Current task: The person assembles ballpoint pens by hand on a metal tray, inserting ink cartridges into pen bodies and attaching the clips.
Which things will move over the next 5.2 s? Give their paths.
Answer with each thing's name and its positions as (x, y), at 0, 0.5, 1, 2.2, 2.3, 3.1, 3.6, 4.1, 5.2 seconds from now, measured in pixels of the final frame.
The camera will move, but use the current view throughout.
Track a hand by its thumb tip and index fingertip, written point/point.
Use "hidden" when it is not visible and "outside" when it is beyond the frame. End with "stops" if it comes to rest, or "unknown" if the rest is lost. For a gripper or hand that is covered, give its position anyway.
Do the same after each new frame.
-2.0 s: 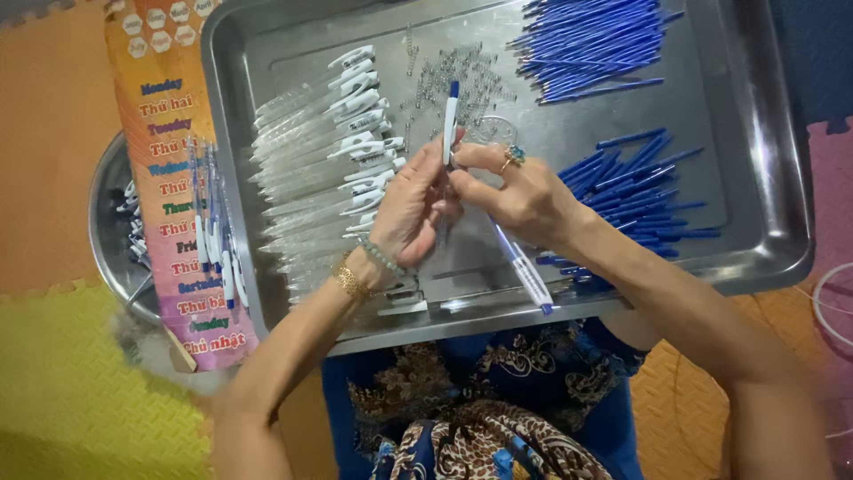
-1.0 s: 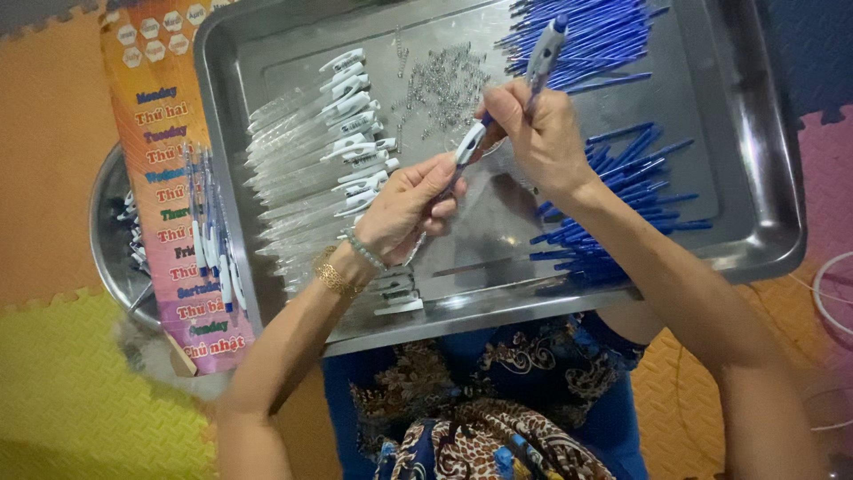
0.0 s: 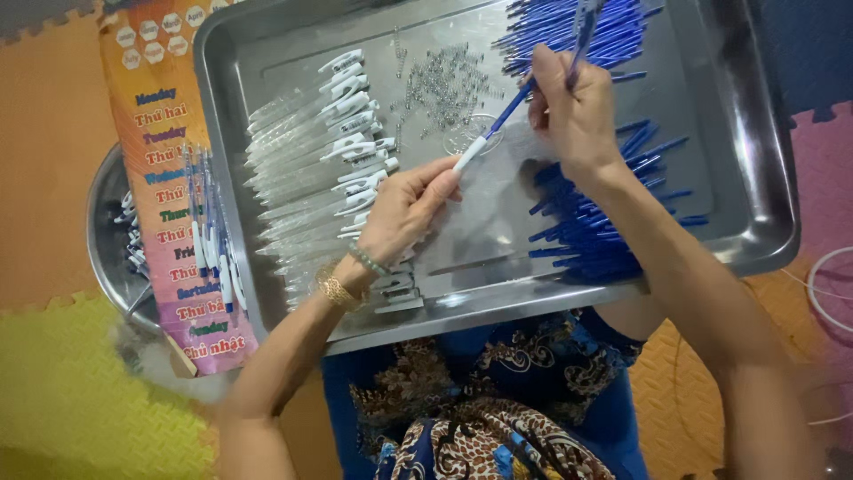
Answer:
clear pen with white clip and blue button: (580, 47) (664, 32) (542, 73) (633, 18) (627, 22) (524, 151) (584, 182) (558, 143) (543, 45)
clear pen barrel with white clip: (443, 183) (431, 181) (430, 180) (456, 99) (469, 102) (337, 87) (309, 84) (299, 90) (299, 90)
clear pen barrel with white clip: hidden hidden hidden hidden hidden hidden hidden (199, 209) (425, 157)
blue pen plunger: (510, 107) (590, 99) hidden hidden hidden hidden hidden hidden hidden
thin blue ink cartridge: hidden (486, 133) (483, 134) (547, 66) (545, 57) hidden hidden hidden hidden
left hand: (455, 177)/(467, 160) (443, 174)/(462, 163) (439, 168)/(459, 161) (479, 120)/(464, 78) (483, 108)/(471, 113) (362, 88)/(358, 60) (317, 89)/(324, 70) (214, 197)/(196, 173) (416, 164)/(411, 145)
right hand: (537, 52)/(532, 100) (617, 51)/(602, 85) (513, 117)/(499, 126) (593, 35)/(570, 43) (583, 29)/(565, 49) (531, 140)/(515, 135) (583, 176)/(573, 164) (560, 148)/(545, 135) (492, 72)/(481, 78)

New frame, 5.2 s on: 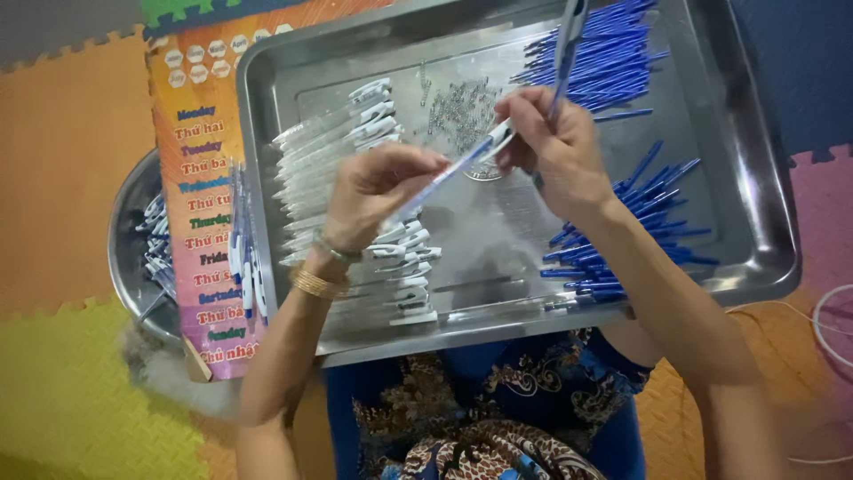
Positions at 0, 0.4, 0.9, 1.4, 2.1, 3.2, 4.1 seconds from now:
clear pen with white clip and blue button: (560, 80) (526, 92) (575, 129) (553, 141) (553, 158) (520, 103) (652, 100)
clear pen barrel with white clip: (448, 176) (464, 205) (451, 189) (450, 189) (449, 198) (439, 203) (440, 230)
blue pen plunger: hidden hidden hidden hidden hidden (481, 143) (591, 149)
left hand: (440, 182)/(437, 164) (468, 207)/(481, 187) (450, 189)/(465, 165) (454, 194)/(462, 156) (454, 195)/(460, 162) (446, 204)/(474, 170) (458, 231)/(485, 207)
right hand: (513, 102)/(502, 107) (488, 131)/(482, 130) (479, 152)/(490, 144) (471, 162)/(480, 154) (465, 167)/(474, 159) (492, 133)/(470, 125) (619, 124)/(614, 143)

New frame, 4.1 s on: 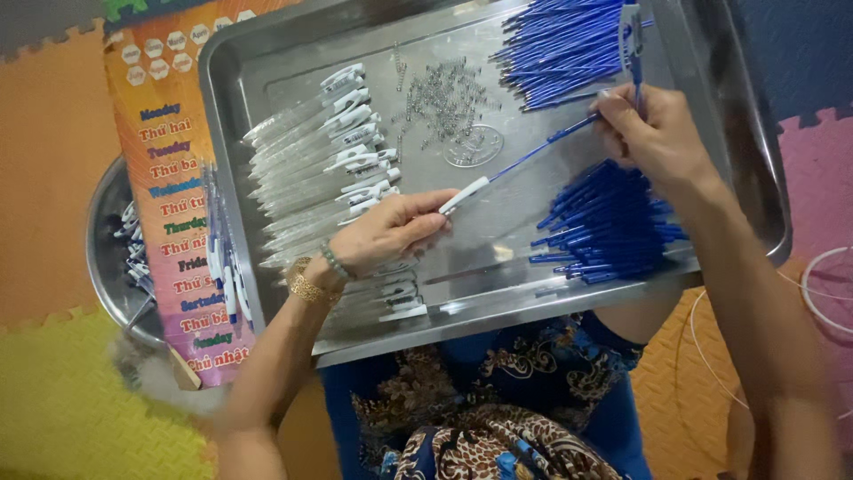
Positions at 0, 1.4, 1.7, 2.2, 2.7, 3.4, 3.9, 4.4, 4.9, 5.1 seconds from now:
clear pen with white clip and blue button: (636, 73) (704, 132) (642, 129) (564, 93) (575, 86) (578, 84) (578, 90) (550, 51) (468, 128) (484, 118)
clear pen barrel with white clip: (424, 221) (506, 127) (491, 119) (345, 96) (308, 101) (299, 105) stops
clear pen barrel with white clip: hidden hidden hidden hidden hidden (212, 229) (208, 230) (244, 145) (349, 123) (362, 152)
thin blue ink cartridge: (512, 165) (566, 124) (566, 124) (550, 112) hidden hidden hidden hidden hidden hidden
left hand: (442, 222)/(469, 195) (523, 141)/(511, 133) (507, 122)/(507, 97) (412, 80)/(395, 111) (323, 106)/(320, 86) (210, 218)/(201, 206) (220, 230)/(205, 224) (253, 158)/(267, 142) (373, 134)/(368, 115) (380, 157)/(371, 143)
right hand: (602, 100)/(599, 121) (669, 147)/(673, 154) (626, 147)/(628, 135) (559, 101)/(574, 100) (585, 86)/(583, 85) (578, 86)/(586, 87) (574, 94)/(579, 88) (533, 66)/(504, 102) (443, 155)/(433, 160) (456, 142)/(450, 164)

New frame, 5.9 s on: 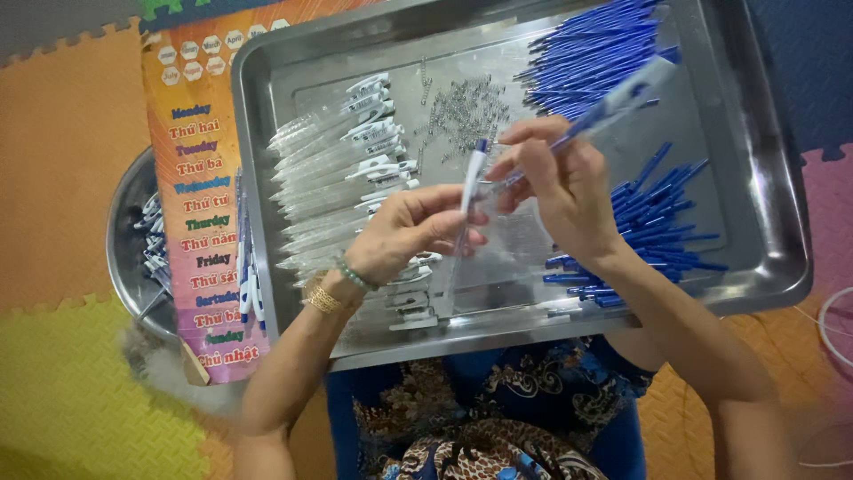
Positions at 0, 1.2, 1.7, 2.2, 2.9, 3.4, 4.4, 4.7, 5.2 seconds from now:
clear pen with white clip and blue button: (580, 127) (625, 282) (566, 410) (542, 265) (677, 164) (564, 184) (615, 125) (601, 131) (654, 88)
clear pen barrel with white clip: (465, 213) (480, 290) (474, 326) (458, 332) (445, 321) (470, 247) (427, 160) (478, 174) (431, 140)
blue pen plunger: hidden hidden hidden (499, 294) (646, 180) (652, 176) hidden hidden hidden
thin blue ink cartridge: hidden hidden hidden hidden hidden hidden (536, 163) (557, 172) (598, 117)
left hand: (465, 217)/(484, 192) (488, 303)/(502, 252) (481, 333)/(483, 282) (466, 323)/(489, 288) (461, 317)/(485, 279) (485, 253)/(497, 231) (445, 177)/(449, 150) (493, 180)/(480, 183) (458, 155)/(465, 114)
right hand: (526, 144)/(506, 145) (508, 278)/(531, 276) (510, 340)/(512, 347) (501, 277)/(489, 276) (649, 191)/(633, 205) (528, 205)/(494, 218) (574, 162)/(564, 172) (561, 169)/(555, 179) (628, 101)/(632, 112)

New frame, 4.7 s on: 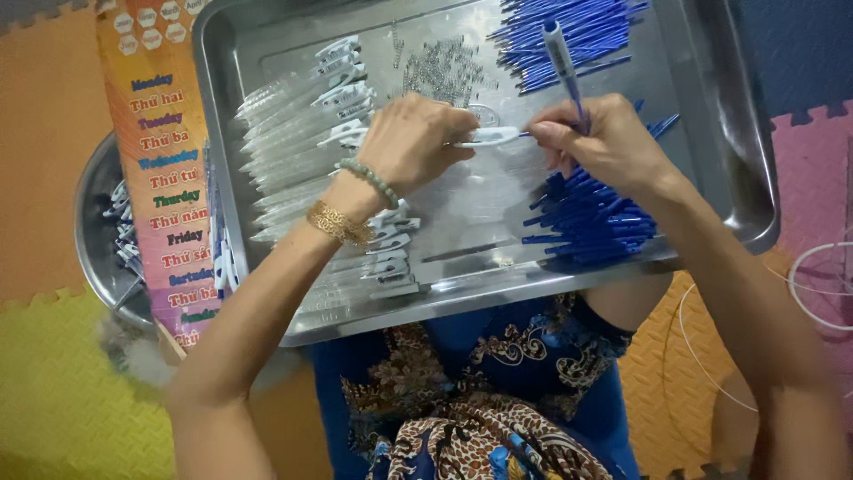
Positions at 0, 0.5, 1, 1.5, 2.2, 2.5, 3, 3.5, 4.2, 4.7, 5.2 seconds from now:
clear pen with white clip and blue button: (573, 87) (625, 46) (621, 53) (620, 80) (581, 182) (488, 217) (493, 222) (543, 262) (532, 274) (531, 262) (537, 267)
clear pen barrel with white clip: (453, 140) (404, 104) (310, 147) hidden hidden hidden hidden hidden hidden hidden hidden
clear pen barrel with white clip: hidden hidden (209, 216) (219, 225) (226, 240) (362, 296) (423, 310) (423, 284) stops
thin blue ink cartridge: (530, 132) (572, 79) hidden hidden hidden hidden hidden hidden hidden hidden hidden
left hand: (469, 146)/(456, 149) (432, 120)/(438, 77) (335, 185)/(331, 157) (227, 221)/(218, 196) (244, 243)/(222, 211) (375, 304)/(346, 303) (424, 299)/(448, 279) (421, 282)/(438, 253) (434, 296)/(438, 254) (432, 292)/(440, 251) (436, 286)/(440, 244)
right hand: (534, 128)/(529, 139) (600, 61)/(605, 73) (613, 63)/(621, 49) (612, 77)/(609, 65) (515, 214)/(488, 232) (448, 234)/(422, 233) (446, 237)/(438, 243) (452, 271)/(458, 263) (441, 276)/(450, 271) (447, 267)/(458, 264) (447, 264)/(460, 261)

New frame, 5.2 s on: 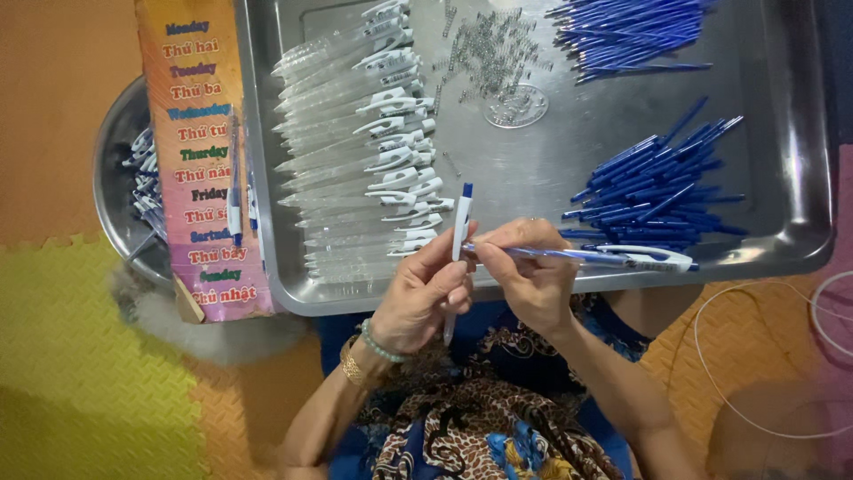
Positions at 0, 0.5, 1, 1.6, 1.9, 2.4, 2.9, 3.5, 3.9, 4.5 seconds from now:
clear pen with white clip and blue button: (580, 256) (582, 262) (595, 267) (576, 310) (603, 279) (592, 276) (606, 309) (624, 148) (728, 82) (608, 113)
clear pen barrel with white clip: (456, 264) (461, 257) (467, 257) (466, 252) (466, 252) (468, 250) (470, 253) (469, 244) (456, 234) (482, 166)
blue pen plunger: hidden hidden hidden hidden hidden hidden (502, 195) (551, 194) (645, 107) (703, 114)
left hand: (465, 266)/(472, 224) (468, 261)/(479, 219) (472, 266)/(482, 223) (461, 255)/(473, 218) (464, 226)/(494, 215) (467, 232)/(490, 218) (473, 236)/(493, 215) (486, 234)/(513, 212) (478, 226)/(503, 205) (520, 171)/(509, 149)
right hand: (482, 244)/(497, 242) (484, 243)/(501, 242) (493, 243)/(510, 240) (482, 256)/(492, 254) (491, 251)/(507, 250) (485, 249)/(508, 249) (503, 262)/(515, 270) (571, 160)/(561, 185) (680, 98)/(666, 109) (556, 139)/(510, 154)

